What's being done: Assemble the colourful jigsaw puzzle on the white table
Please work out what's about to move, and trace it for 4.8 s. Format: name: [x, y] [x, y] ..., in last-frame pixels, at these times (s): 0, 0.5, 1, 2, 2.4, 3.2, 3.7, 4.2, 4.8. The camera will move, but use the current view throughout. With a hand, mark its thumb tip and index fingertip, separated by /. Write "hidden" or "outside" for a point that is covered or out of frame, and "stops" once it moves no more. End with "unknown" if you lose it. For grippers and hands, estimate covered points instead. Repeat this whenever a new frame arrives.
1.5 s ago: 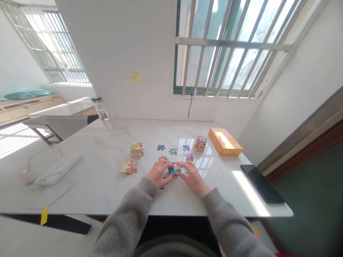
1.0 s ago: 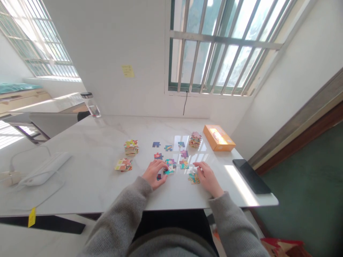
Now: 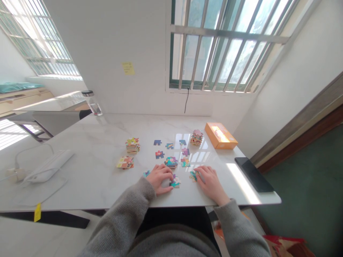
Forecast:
light blue leaf-patterned puzzle section: [147, 174] [154, 178] [154, 182] [149, 180] [145, 180] stops
purple, white and teal puzzle piece: [175, 182] [174, 181] [173, 181] [176, 183] [176, 183] [176, 182] [182, 182] stops
teal, pink and purple puzzle piece: [171, 161] [171, 161] [171, 161] [171, 162] [170, 176] [165, 181] [173, 183] stops
left hand: [171, 185]/[172, 182] [155, 178]/[157, 177] [156, 185]/[159, 185] [153, 179]/[157, 176] [161, 182]/[163, 178] [163, 185]/[165, 179] [171, 188]/[174, 183] [170, 187]/[173, 183] [168, 182]/[170, 177]
right hand: [197, 175]/[194, 172] [180, 185]/[178, 180] [175, 186]/[171, 180] [175, 165]/[173, 162] [176, 182]/[175, 176] [179, 188]/[176, 181] [187, 188]/[181, 182] stops

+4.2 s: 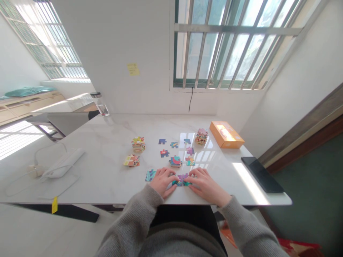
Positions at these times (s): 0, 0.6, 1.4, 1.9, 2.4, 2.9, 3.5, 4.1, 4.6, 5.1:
light blue leaf-patterned puzzle section: [151, 175] [151, 175] [151, 175] [151, 175] [151, 175] [146, 175] [144, 177] stops
purple, white and teal puzzle piece: [185, 180] [185, 180] [187, 181] [187, 181] [184, 179] [177, 177] [175, 177] [175, 177] [173, 177] [171, 177]
teal, pink and purple puzzle piece: [177, 180] [177, 180] [176, 180] [177, 181] [178, 178] [169, 177] [167, 177] [165, 179] stops
orange and teal puzzle piece: [190, 161] [190, 161] [190, 161] [190, 161] [190, 161] [190, 161] [191, 162] [193, 164] [172, 181] [157, 175]
left hand: [175, 185]/[178, 182] [173, 180]/[175, 175] [159, 179]/[161, 175] [173, 184]/[177, 180] [178, 183]/[182, 180] [171, 181]/[175, 179] [168, 181]/[173, 178] [161, 173]/[164, 171] [168, 185]/[170, 180] [154, 179]/[154, 175]
right hand: [191, 185]/[185, 183] [190, 186]/[185, 181] [203, 178]/[200, 172] [202, 178]/[199, 174] [203, 179]/[200, 177] [202, 179]/[200, 177] [193, 164]/[188, 159] [195, 163]/[191, 158] [175, 177]/[172, 169] [174, 182]/[168, 180]

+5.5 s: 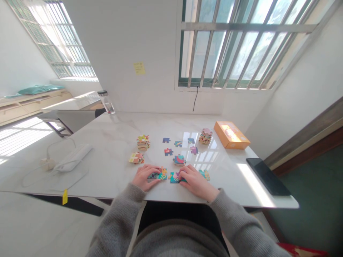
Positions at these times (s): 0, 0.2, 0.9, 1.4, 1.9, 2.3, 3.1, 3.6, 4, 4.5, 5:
light blue leaf-patterned puzzle section: [152, 176] [152, 176] [152, 176] [157, 174] [156, 177] [158, 179] [159, 182] [160, 180] stops
purple, white and teal puzzle piece: [181, 177] [190, 179] [191, 178] stops
teal, pink and purple puzzle piece: [175, 177] [182, 178] stops
orange and teal puzzle piece: [162, 173] [168, 177] [175, 178] stops
left hand: [159, 178]/[159, 174] [165, 182]/[165, 176] [170, 183]/[175, 180] [158, 174]/[161, 168] [153, 181]/[159, 176] [157, 181]/[162, 179] [158, 186]/[164, 181] [161, 183]/[167, 179] [163, 186]/[169, 181] [165, 192]/[170, 182] [163, 190]/[167, 179]
right hand: [181, 182]/[179, 181] [189, 183]/[187, 182] [190, 186]/[184, 180] [183, 192]/[177, 183] [183, 192]/[177, 184] [183, 192]/[177, 184] [183, 192]/[177, 184] [183, 192]/[177, 184] [184, 193]/[177, 184] [185, 199]/[179, 187] [188, 195]/[182, 184]

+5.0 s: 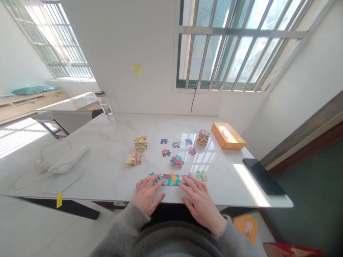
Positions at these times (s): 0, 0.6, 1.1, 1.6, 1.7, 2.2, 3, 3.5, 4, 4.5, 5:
red and teal puzzle piece: [177, 161] [177, 160] [177, 160] [178, 160] [178, 160] [182, 162] [182, 163] [183, 168] [185, 163] [183, 165] [181, 161]
left hand: [161, 191]/[165, 180] [174, 166]/[175, 161] [175, 165]/[176, 161] [174, 164]/[175, 160] [175, 163]/[176, 159] [179, 167]/[178, 162] [180, 169]/[181, 159] [180, 171]/[184, 161] [180, 169]/[182, 163] [180, 171]/[183, 161] [178, 166]/[178, 158]
right hand: [186, 196]/[179, 184] [199, 180]/[196, 173] [199, 180]/[196, 174] [200, 180]/[196, 174] [200, 179]/[196, 173] [186, 162]/[185, 152] [183, 165]/[185, 158] [186, 167]/[183, 154] [190, 160]/[189, 151] [189, 162]/[187, 153] [187, 166]/[183, 156]

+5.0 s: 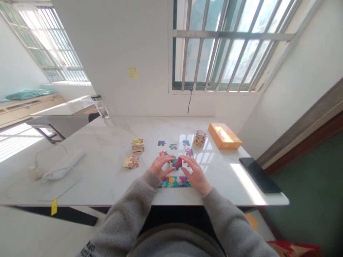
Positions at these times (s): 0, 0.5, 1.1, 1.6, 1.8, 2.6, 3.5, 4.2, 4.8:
red and teal puzzle piece: [177, 163] [175, 164] [159, 169] [173, 164] [196, 161] [203, 159] stops
purple, blue and green puzzle piece: hidden hidden hidden hidden [174, 163] [174, 163] [175, 163] [181, 163] [185, 168]
left hand: [174, 168]/[174, 160] [173, 170]/[172, 162] [142, 177]/[144, 175] [144, 177]/[145, 177] [144, 177]/[145, 177] [161, 170]/[163, 168] [171, 166]/[172, 164] [177, 168]/[177, 165] [180, 173]/[182, 170]
right hand: [183, 168]/[180, 157] [181, 169]/[177, 161] [163, 176]/[160, 168] [179, 169]/[176, 160] [200, 164]/[198, 158] [210, 163]/[204, 160] [211, 162]/[206, 159] [184, 165]/[183, 157] [188, 167]/[185, 157]

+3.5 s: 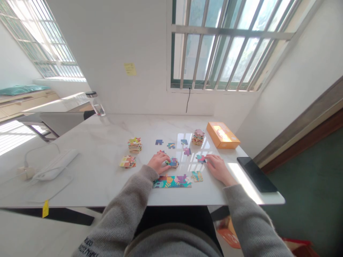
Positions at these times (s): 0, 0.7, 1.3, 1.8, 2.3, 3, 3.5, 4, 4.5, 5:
light blue leaf-patterned puzzle section: [157, 183] [157, 183] [157, 183] [157, 183] [157, 183] [157, 183] [157, 183] [143, 179] [139, 179] [139, 179]
purple, white and teal puzzle piece: [186, 181] [186, 181] [186, 181] [186, 181] hidden hidden [187, 183] [184, 180] [179, 178] [179, 178]
teal, pink and purple puzzle piece: [176, 182] [176, 182] [176, 182] [176, 182] hidden hidden hidden [174, 180] [170, 179] [170, 179]
purple, blue and green puzzle piece: [173, 162] [179, 162] [182, 168] [189, 166] [195, 168] stops
left hand: [169, 166]/[169, 163] [175, 168]/[175, 165] [177, 173]/[179, 169] [178, 171]/[180, 164] [195, 182]/[197, 179] [194, 180]/[196, 179] [183, 183]/[187, 180] [166, 184]/[170, 182] [162, 183]/[166, 180] [162, 183]/[166, 180]
right hand: [209, 162]/[204, 159] [181, 165]/[181, 156] [186, 167]/[183, 156] [193, 170]/[188, 163] [200, 170]/[195, 169] [199, 179]/[192, 169] [199, 179]/[194, 173] [199, 179]/[194, 173] [194, 175]/[188, 170] [175, 165]/[173, 163]

